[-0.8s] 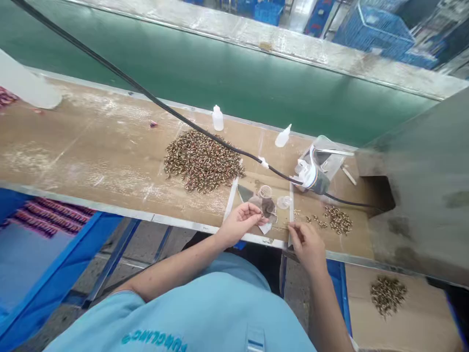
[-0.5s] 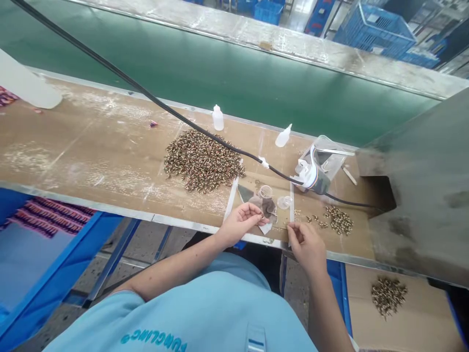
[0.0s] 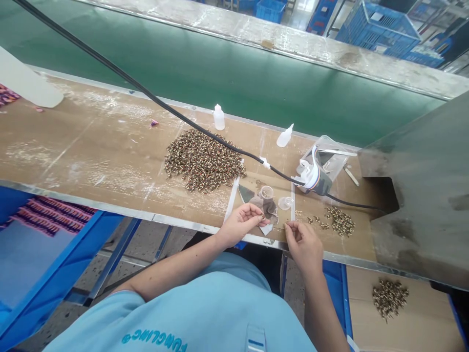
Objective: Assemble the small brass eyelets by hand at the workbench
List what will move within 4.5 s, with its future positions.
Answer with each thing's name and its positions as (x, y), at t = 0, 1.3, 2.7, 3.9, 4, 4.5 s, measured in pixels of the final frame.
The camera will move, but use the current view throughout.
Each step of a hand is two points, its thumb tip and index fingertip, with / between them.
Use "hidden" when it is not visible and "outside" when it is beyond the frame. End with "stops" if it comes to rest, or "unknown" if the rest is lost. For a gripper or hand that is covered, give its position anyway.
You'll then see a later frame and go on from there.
thin applicator stick: (279, 228) (278, 219) (277, 218) (272, 224) stops
right hand: (288, 225)/(287, 227) (285, 221)/(284, 224) (285, 223)/(282, 224) (275, 228)/(272, 225) stops

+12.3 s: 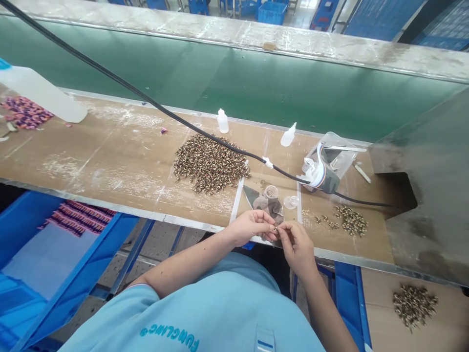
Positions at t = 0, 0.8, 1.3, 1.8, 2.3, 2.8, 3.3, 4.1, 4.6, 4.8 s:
thin applicator stick: hidden hidden hidden hidden hidden hidden (290, 229) (294, 222) (297, 218) (294, 217)
left hand: (280, 228)/(273, 224) (276, 232)/(274, 230) (273, 235)/(276, 236) (277, 233)/(273, 231) (280, 228)/(272, 226) (281, 231)/(271, 227) (281, 232)/(272, 223) (283, 234)/(273, 227) (283, 239)/(274, 232) (284, 240)/(275, 232)
right hand: (281, 229)/(278, 233) (279, 235)/(277, 233) (281, 238)/(276, 237) (281, 236)/(277, 236) (280, 238)/(274, 227) (281, 234)/(277, 225) (300, 230)/(294, 228) (331, 218)/(325, 215) (305, 221)/(299, 217) (304, 220)/(297, 217)

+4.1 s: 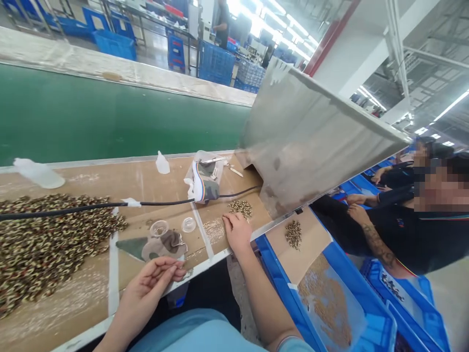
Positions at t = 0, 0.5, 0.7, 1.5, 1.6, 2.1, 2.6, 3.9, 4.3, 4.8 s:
thin applicator stick: (192, 244) (193, 238) (191, 239) (194, 238) (195, 238) (197, 234) (193, 236) (164, 233) (166, 234) (154, 241)
small brass eyelet piece: hidden hidden hidden hidden hidden hidden (36, 302) (134, 252) stops
left hand: (176, 268)/(173, 265) (177, 272)/(176, 269) (178, 272)/(177, 269) (162, 284)/(174, 272) (159, 295)/(174, 283) (25, 310)/(32, 305) (26, 310)/(39, 306) (136, 251)/(136, 252) stops
right hand: (224, 218)/(222, 217) (199, 236)/(196, 236) (199, 236)/(195, 237) (194, 239)/(202, 233) (195, 240)/(203, 234) (197, 237)/(204, 231) (195, 238)/(200, 234) (165, 226)/(176, 227) (168, 228)/(178, 228) (159, 237)/(167, 238)

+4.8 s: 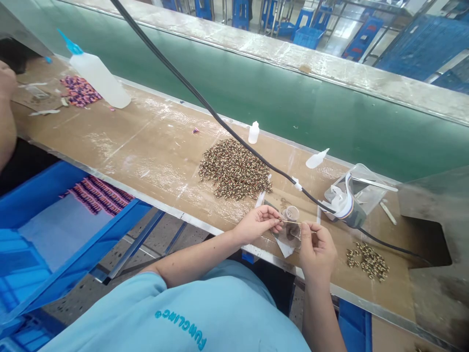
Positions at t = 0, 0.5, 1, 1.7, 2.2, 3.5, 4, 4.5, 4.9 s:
thin applicator stick: (293, 222) (291, 223) (292, 225) (300, 224) (293, 225) (295, 224) (295, 217) (319, 243) (324, 244)
right hand: (304, 225)/(300, 227) (301, 226)/(297, 229) (302, 229)/(298, 230) (311, 225)/(307, 226) (303, 227)/(299, 230) (307, 227)/(303, 229) (299, 220)/(297, 217) (326, 246)/(323, 248) (329, 247)/(325, 248)

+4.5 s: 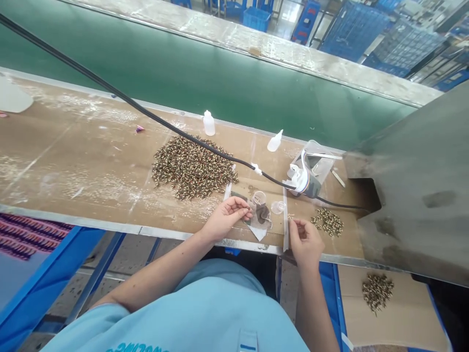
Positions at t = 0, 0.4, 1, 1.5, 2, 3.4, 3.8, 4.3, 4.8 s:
thin applicator stick: (287, 219) (291, 219) (289, 218) (267, 221) (264, 222) (263, 223) (263, 223) (263, 222) (269, 222)
small brass eyelet piece: (249, 208) (250, 209) (249, 209) (259, 219) stops
left hand: (251, 209)/(247, 208) (251, 209)/(246, 208) (251, 210)/(246, 208) (262, 219)/(255, 219) stops
right hand: (292, 221)/(291, 223) (295, 220)/(293, 222) (293, 220)/(291, 222) (271, 226)/(269, 227) (266, 226)/(264, 224) (267, 226)/(264, 225) (265, 227)/(262, 224) (266, 227)/(264, 224) (276, 226)/(275, 224)

